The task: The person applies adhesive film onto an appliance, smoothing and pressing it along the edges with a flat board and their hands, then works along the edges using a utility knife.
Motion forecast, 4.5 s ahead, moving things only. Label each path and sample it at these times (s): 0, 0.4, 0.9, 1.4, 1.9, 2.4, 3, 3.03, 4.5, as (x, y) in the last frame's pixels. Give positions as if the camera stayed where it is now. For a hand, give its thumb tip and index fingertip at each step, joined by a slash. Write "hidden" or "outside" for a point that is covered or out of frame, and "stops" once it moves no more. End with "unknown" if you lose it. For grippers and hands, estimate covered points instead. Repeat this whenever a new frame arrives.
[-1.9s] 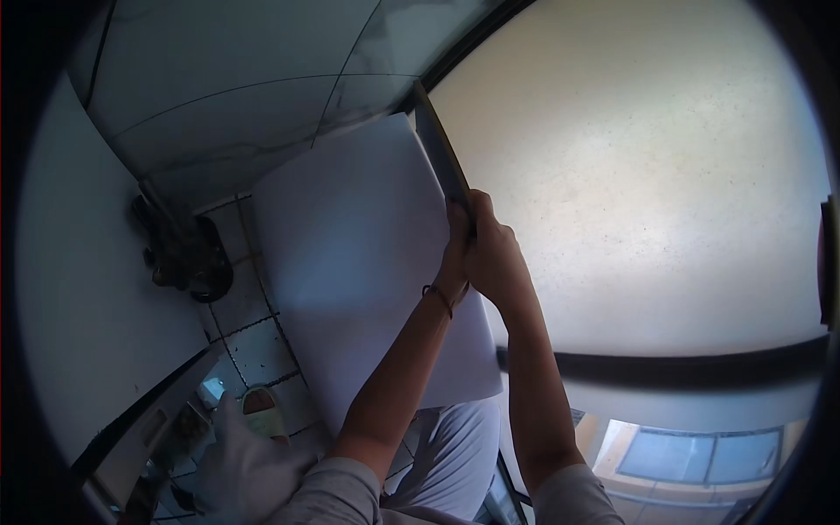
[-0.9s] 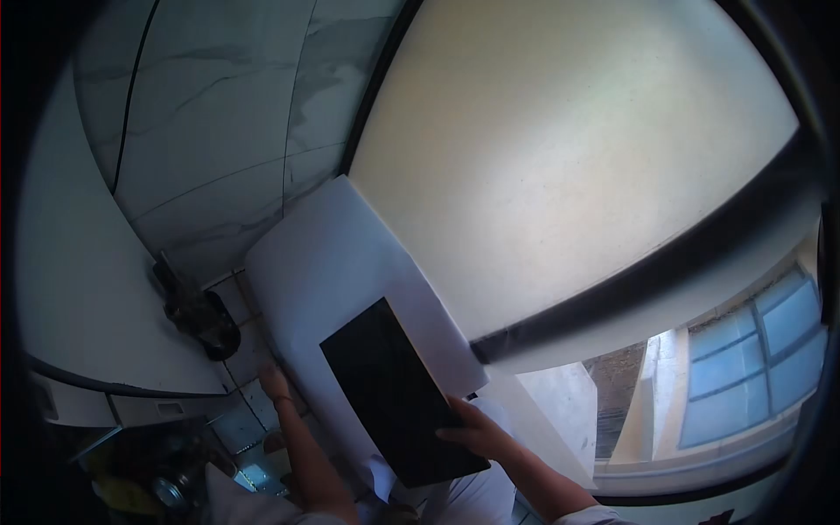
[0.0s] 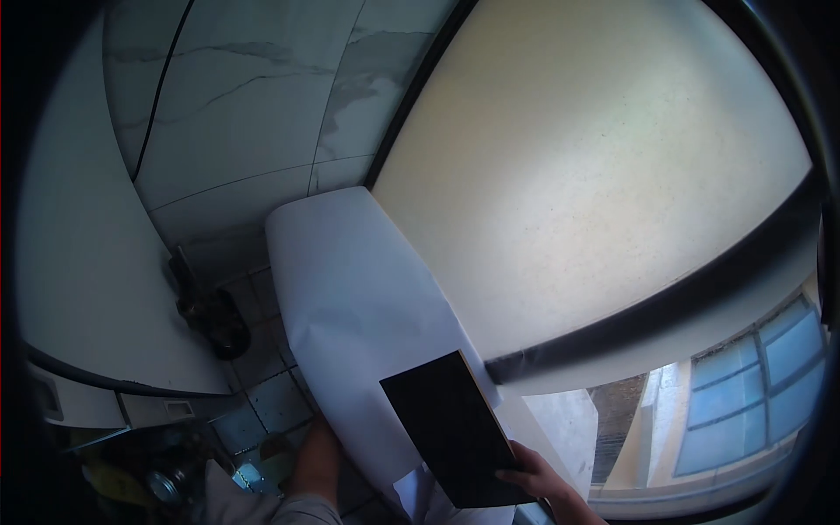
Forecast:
flat black and tan board: (453, 430) (446, 434) (440, 431) (452, 439) (524, 447) (535, 495) stops
large white film backing sheet: (361, 322) (373, 311) (355, 323) (341, 330) (423, 365) (345, 347) stops
left hand: (327, 357)/(341, 357) (325, 360)/(339, 361) (307, 365)/(320, 367) (280, 369)/(290, 374) (374, 391)/(383, 402) (422, 442)/(420, 447) (426, 426)/(416, 413) (423, 425)/(413, 413) (426, 415)/(414, 408)
right hand: (495, 473)/(491, 445) (483, 474)/(486, 444) (482, 473)/(478, 445) (489, 481)/(480, 454) (566, 491)/(560, 465) outside/(562, 509) (577, 523)/(566, 502) stops

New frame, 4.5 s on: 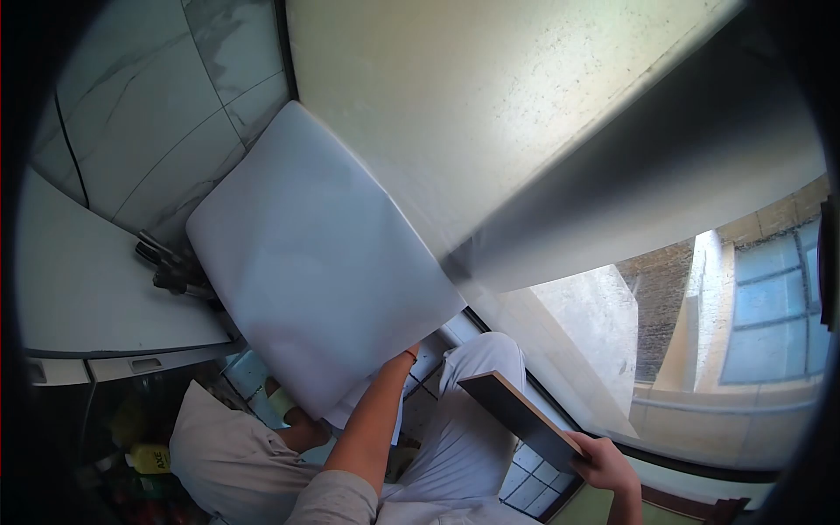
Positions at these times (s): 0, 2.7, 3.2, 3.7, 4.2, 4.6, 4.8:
flat black and tan board: (525, 423) (307, 145) (289, 139) (284, 131) (286, 134) (305, 144) (307, 155)
right hand: (574, 466)/(565, 437) (342, 173)/(316, 147) (320, 158)/(298, 134) (305, 149)/(288, 129) (310, 157)/(294, 136) (327, 161)/(304, 139) (335, 168)/(312, 146)

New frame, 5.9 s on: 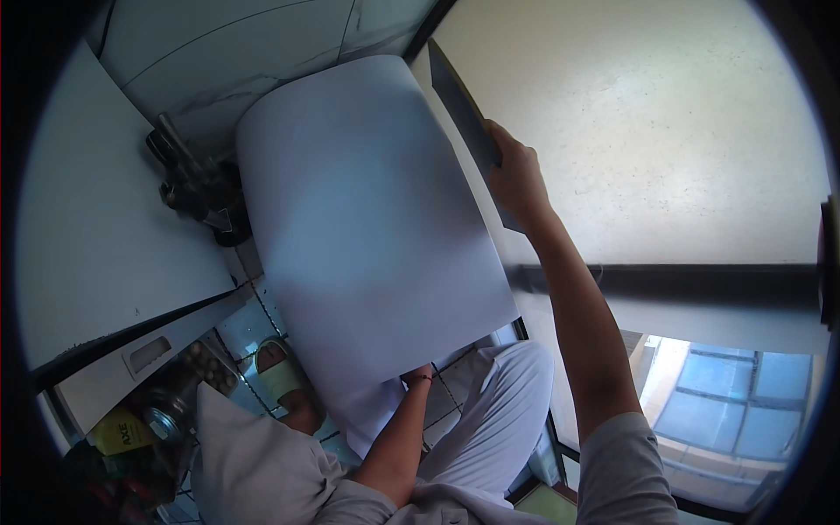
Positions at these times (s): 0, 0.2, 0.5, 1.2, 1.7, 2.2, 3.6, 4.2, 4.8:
flat black and tan board: (474, 131) (476, 122) (467, 114) (462, 109) (496, 146) (468, 142) (441, 110) (430, 104) (441, 114)
left hand: (420, 340)/(408, 337) (419, 341)/(407, 337) (421, 341)/(410, 334) (420, 341)/(414, 336) (421, 342)/(425, 346) (422, 344)/(415, 338) (410, 372)/(399, 361) (421, 368)/(408, 358) (427, 367)/(413, 357)
right hand: (507, 160)/(487, 122) (503, 153)/(485, 113) (490, 146)/(471, 106) (491, 134)/(471, 97) (525, 176)/(503, 133) (497, 175)/(477, 134) (462, 137)/(447, 101) (451, 133)/(436, 98) (465, 139)/(448, 106)

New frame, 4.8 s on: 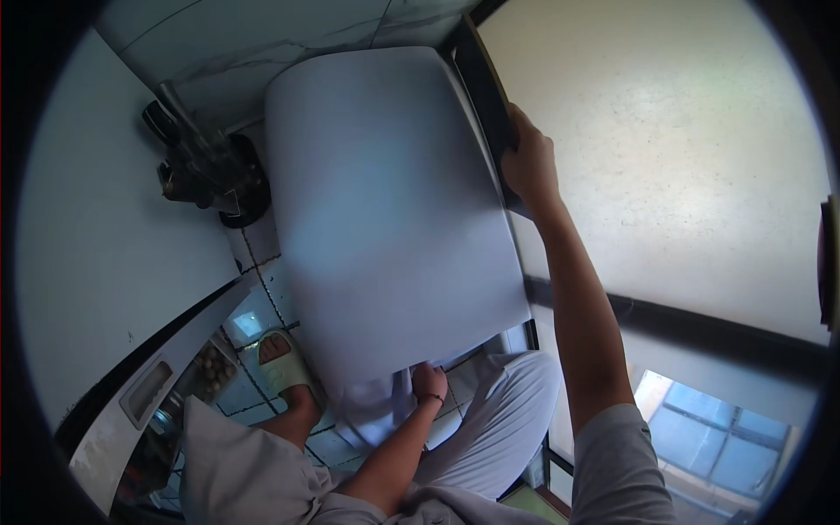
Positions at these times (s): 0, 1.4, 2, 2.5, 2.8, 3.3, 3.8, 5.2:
flat black and tan board: (491, 112) (508, 163) (513, 167) (451, 252) (503, 222) (573, 155) (553, 149) (571, 145)
left hand: (434, 367)/(421, 355) (424, 371)/(409, 354) (443, 374)/(428, 368) (467, 270)/(474, 267) (491, 208)/(491, 205) (568, 118)/(568, 124) (553, 126)/(552, 132) (569, 108)/(568, 114)
right hand: (514, 144)/(500, 104) (540, 209)/(534, 164) (540, 219)/(532, 175) (477, 317)/(471, 278) (545, 371)/(560, 333) (550, 404)/(550, 388) (552, 401)/(551, 384) (553, 397)/(551, 382)

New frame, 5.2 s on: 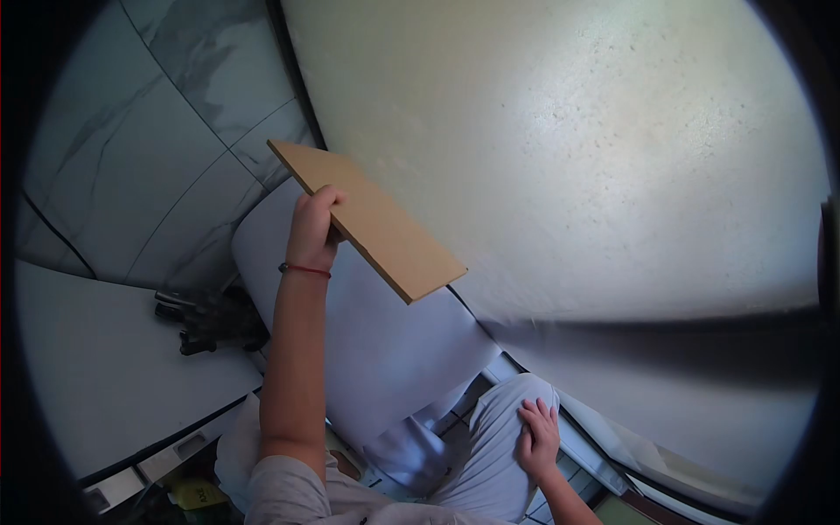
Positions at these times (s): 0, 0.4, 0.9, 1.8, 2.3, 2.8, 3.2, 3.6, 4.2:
flat black and tan board: (373, 220) (373, 221) (353, 201) (359, 203) (317, 154) (360, 136) (304, 75) (325, 90) (325, 84)
left hand: (348, 196)/(355, 197) (356, 203)/(361, 204) (331, 181)/(337, 185) (355, 192)/(355, 199) (314, 155)/(311, 170) (378, 208)/(341, 156) (327, 139)/(289, 95) (339, 152)/(299, 98) (353, 160)/(310, 107)

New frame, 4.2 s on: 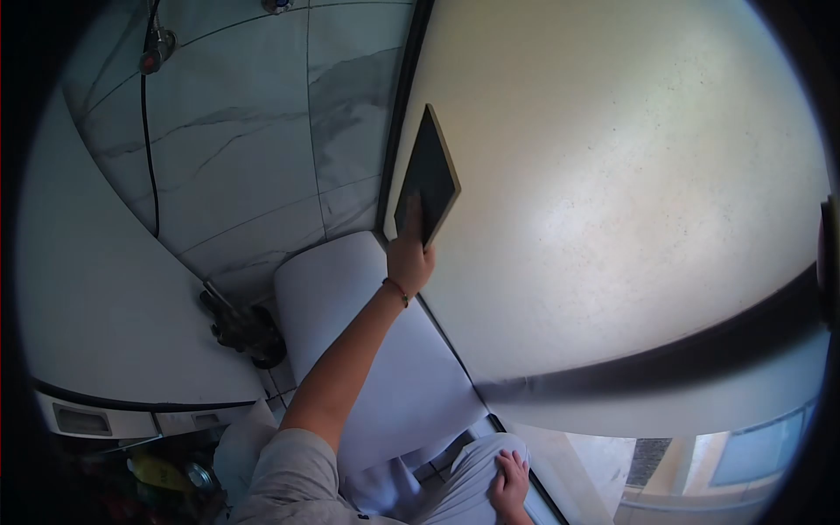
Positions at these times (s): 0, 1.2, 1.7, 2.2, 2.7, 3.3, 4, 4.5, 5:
flat black and tan board: (427, 184) (463, 261) (433, 228) (412, 207) (414, 230) (403, 202) (432, 69) outside outside
left hand: (429, 242)/(415, 197) (458, 308)/(447, 264) (437, 278)/(423, 236) (418, 254)/(402, 216) (415, 261)/(403, 228) (415, 249)/(396, 214) (441, 137)/(424, 72) (481, 64)/outside (499, 39)/outside
right hand: (502, 473)/(499, 460) (503, 475)/(497, 462) (500, 474)/(495, 458) (500, 472)/(493, 455) (499, 470)/(491, 454) (498, 467)/(492, 455) (496, 473)/(492, 458) (491, 468)/(489, 454) (488, 462)/(490, 452)

